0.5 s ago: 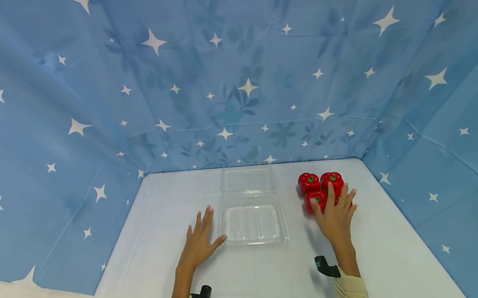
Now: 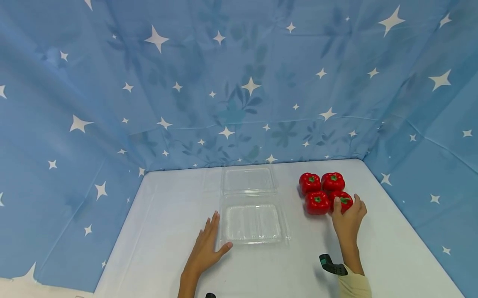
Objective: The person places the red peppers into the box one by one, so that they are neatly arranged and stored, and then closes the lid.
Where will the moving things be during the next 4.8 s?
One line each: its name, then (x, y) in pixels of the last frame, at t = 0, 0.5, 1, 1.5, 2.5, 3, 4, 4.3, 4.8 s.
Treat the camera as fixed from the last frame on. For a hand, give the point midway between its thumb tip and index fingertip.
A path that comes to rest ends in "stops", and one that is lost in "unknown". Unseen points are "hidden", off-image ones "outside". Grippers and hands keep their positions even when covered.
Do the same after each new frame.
red bell pepper: (341, 202) (341, 203) (342, 202) (343, 202) (355, 207) (355, 201) (292, 192) (280, 196) (263, 200)
right hand: (351, 198) (351, 202) (348, 204) (350, 204) (365, 207) (365, 201) (297, 192) (281, 197) (266, 201)

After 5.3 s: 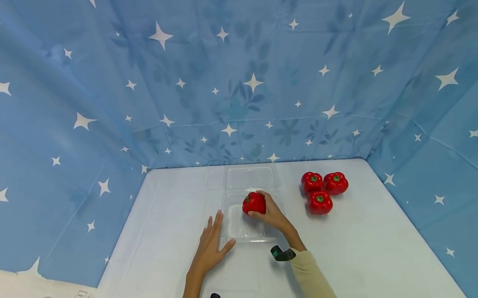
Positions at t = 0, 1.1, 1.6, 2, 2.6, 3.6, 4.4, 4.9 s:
red bell pepper: (254, 204) (248, 209) (243, 208) (239, 207) stops
right hand: (257, 204) (254, 206) (251, 208) (247, 206) (247, 206) (253, 207) (282, 190) (314, 189)

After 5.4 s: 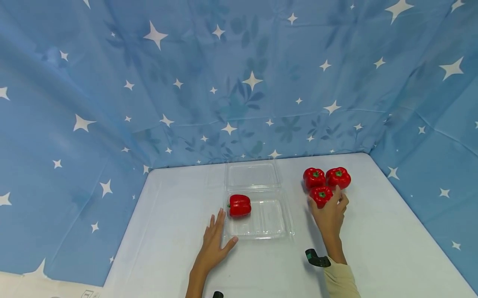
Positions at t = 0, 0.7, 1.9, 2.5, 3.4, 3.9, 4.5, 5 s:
red bell pepper: (321, 197) (322, 197) (319, 195) (313, 194) (290, 192) (276, 197) (270, 200) (268, 202)
right hand: (328, 195) (326, 198) (323, 196) (318, 196) (295, 195) (280, 200) (274, 203) (271, 204)

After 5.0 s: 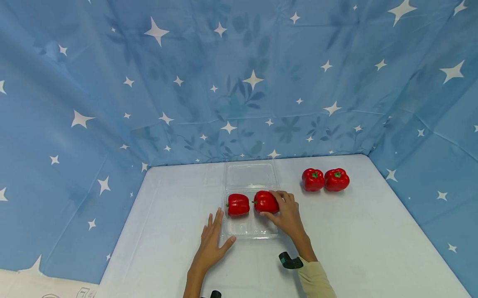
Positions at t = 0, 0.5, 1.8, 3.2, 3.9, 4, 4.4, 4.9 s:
right hand: (270, 204) (269, 204) (270, 205) (271, 205) (304, 190) (313, 189) (336, 188) (345, 181)

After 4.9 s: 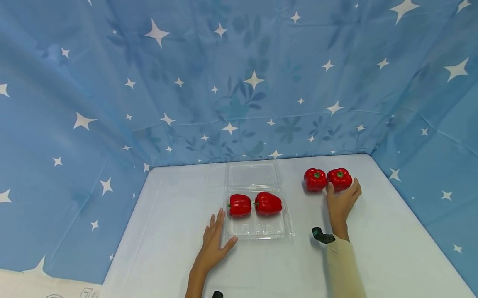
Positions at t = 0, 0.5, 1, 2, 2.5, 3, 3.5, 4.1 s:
red bell pepper: (339, 179) (339, 179) (342, 180) (352, 184) (344, 183) (329, 182) (306, 189) (280, 201)
right hand: (348, 181) (347, 179) (350, 180) (359, 182) (352, 180) (334, 178) (313, 185) (282, 200)

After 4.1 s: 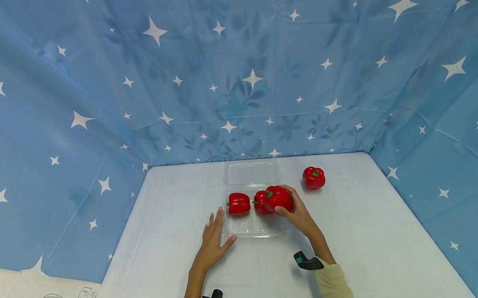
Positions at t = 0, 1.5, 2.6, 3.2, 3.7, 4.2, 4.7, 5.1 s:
red bell pepper: (279, 199) (248, 216) (243, 220) stops
right hand: (281, 198) (249, 217) (244, 222) stops

